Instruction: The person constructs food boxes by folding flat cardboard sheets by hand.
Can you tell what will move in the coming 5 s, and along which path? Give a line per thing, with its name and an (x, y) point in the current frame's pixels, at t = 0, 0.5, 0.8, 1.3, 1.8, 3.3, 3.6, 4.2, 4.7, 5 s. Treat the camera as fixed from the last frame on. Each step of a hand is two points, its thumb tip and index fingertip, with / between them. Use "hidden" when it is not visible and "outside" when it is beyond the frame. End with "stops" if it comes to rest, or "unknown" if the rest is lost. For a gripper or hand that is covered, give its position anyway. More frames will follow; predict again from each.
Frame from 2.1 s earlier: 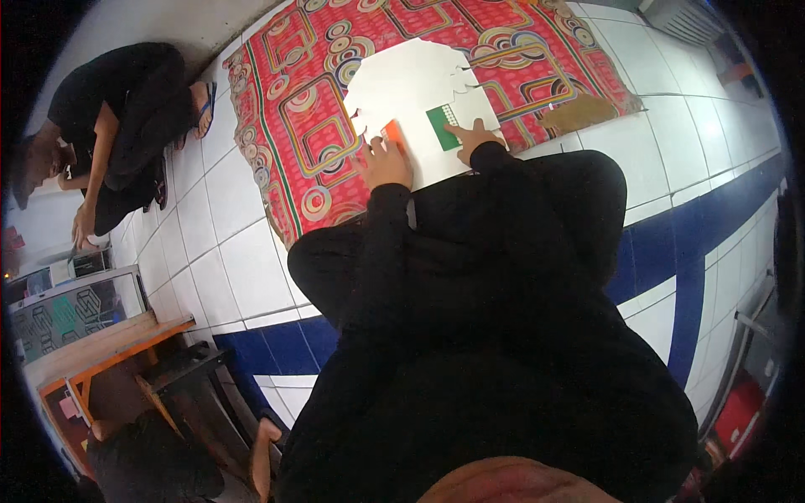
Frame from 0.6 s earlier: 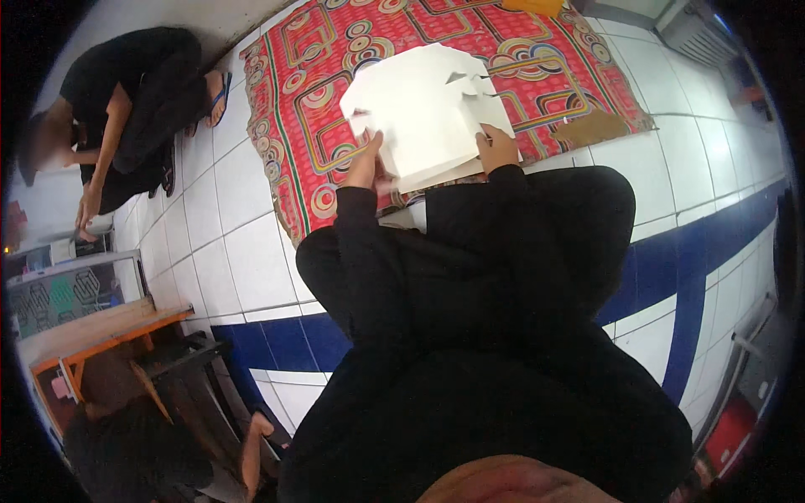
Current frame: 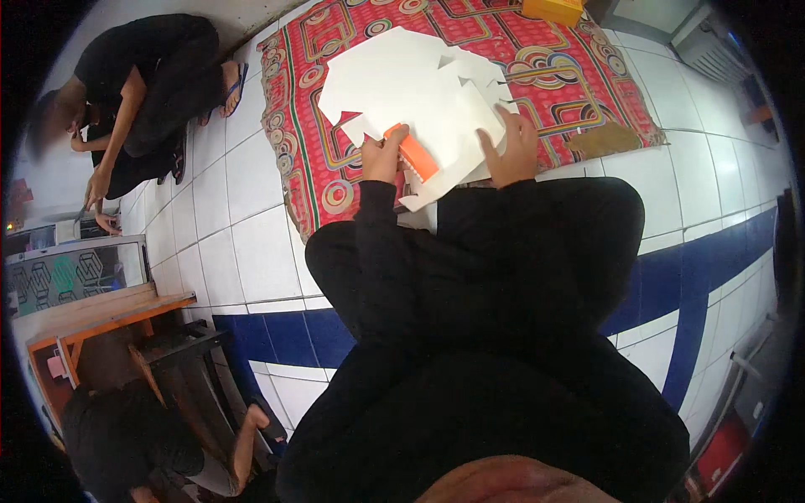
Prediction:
white cardboard food box with orange and green flaps: (413, 111) (408, 93) (430, 92) (432, 99) (444, 113) (440, 133) (446, 134) (446, 143) hidden hidden
white cardboard food box with orange and green flaps: hidden hidden hidden hidden hidden (458, 66) (458, 66) (458, 66) (458, 66) (457, 117)
left hand: (403, 124)/(403, 137) (411, 119)/(405, 123) (435, 127)/(420, 124) (438, 135)/(422, 124) (388, 122)/(398, 124) (485, 151)/(474, 152) (480, 144)/(477, 152) (394, 136)/(397, 136) (388, 141)/(384, 141) (423, 152)/(409, 151)
right hand: (479, 135)/(489, 116) (451, 153)/(461, 151) (453, 154)/(460, 150) (459, 152)/(463, 149) (443, 167)/(448, 156) (492, 117)/(500, 123) (488, 123)/(494, 131) (484, 185)/(484, 165) (499, 60)/(534, 27) (509, 134)/(527, 130)

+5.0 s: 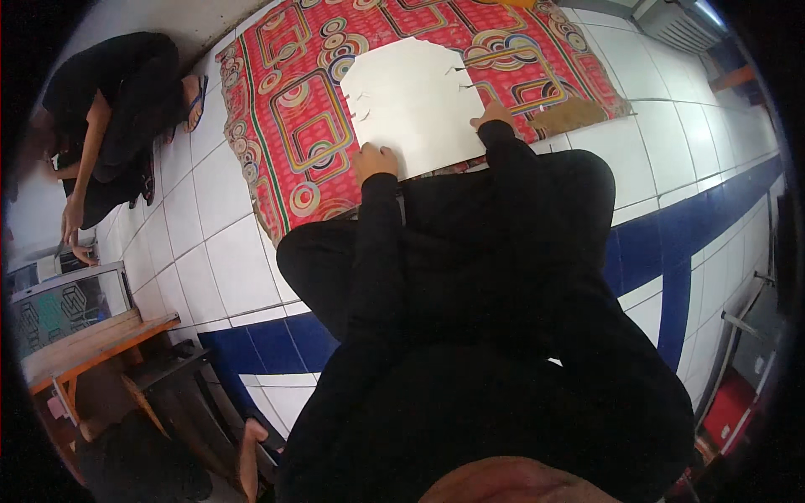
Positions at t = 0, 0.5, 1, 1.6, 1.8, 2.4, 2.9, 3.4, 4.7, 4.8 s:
white cardboard food box with orange and green flaps: (413, 108) (411, 108) (404, 109) (395, 107) (388, 107) (393, 107) (386, 108) (371, 103) (420, 106) (419, 107)
left hand: (383, 147)/(370, 148) (381, 146)/(363, 148) (399, 158)/(379, 139) (431, 121)/(433, 127) (421, 117)/(424, 120) (439, 136)/(438, 128) (338, 127)/(353, 131) (366, 129)/(364, 134) (366, 129)/(361, 128) (372, 133)/(365, 128)
right hand: (468, 120)/(486, 113) (479, 99)/(489, 93) (433, 138)/(437, 119) (465, 146)/(459, 116) (459, 144)/(465, 127) (442, 129)/(449, 128) (448, 120)/(452, 115) (447, 115)/(456, 102) (399, 170)/(403, 160) (400, 166)/(404, 157)

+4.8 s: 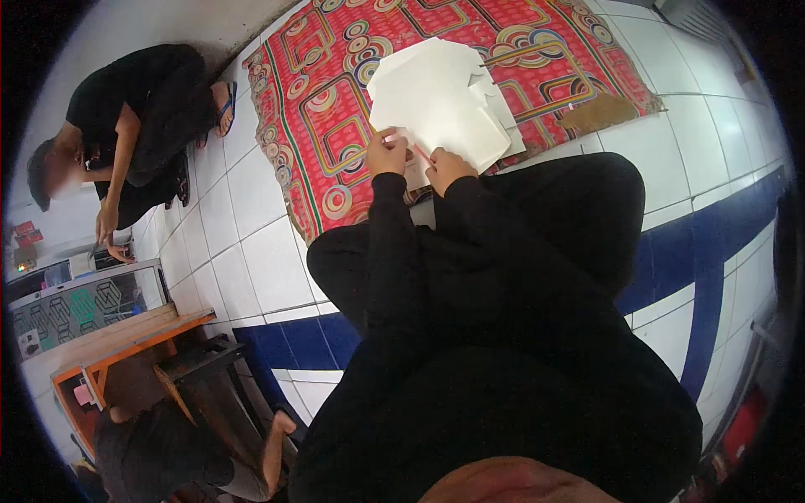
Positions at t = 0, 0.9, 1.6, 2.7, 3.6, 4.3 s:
white cardboard food box with orange and green flaps: (438, 113) (454, 126) (429, 134) (315, 19) stops
stack of flat white cardboard sheets: (453, 118) (453, 118) (453, 118) (453, 118) (453, 118) (404, 118)
left hand: (402, 136)/(395, 130) (413, 141)/(405, 140) (467, 136)/(471, 140) (412, 147)/(393, 148) (375, 160)/(353, 169) (416, 137)/(398, 142)
right hand: (431, 168)/(436, 159) (498, 105)/(513, 103) (472, 127)/(481, 130) (508, 83)/(521, 65) (471, 119)/(473, 93) (490, 108)/(516, 106)

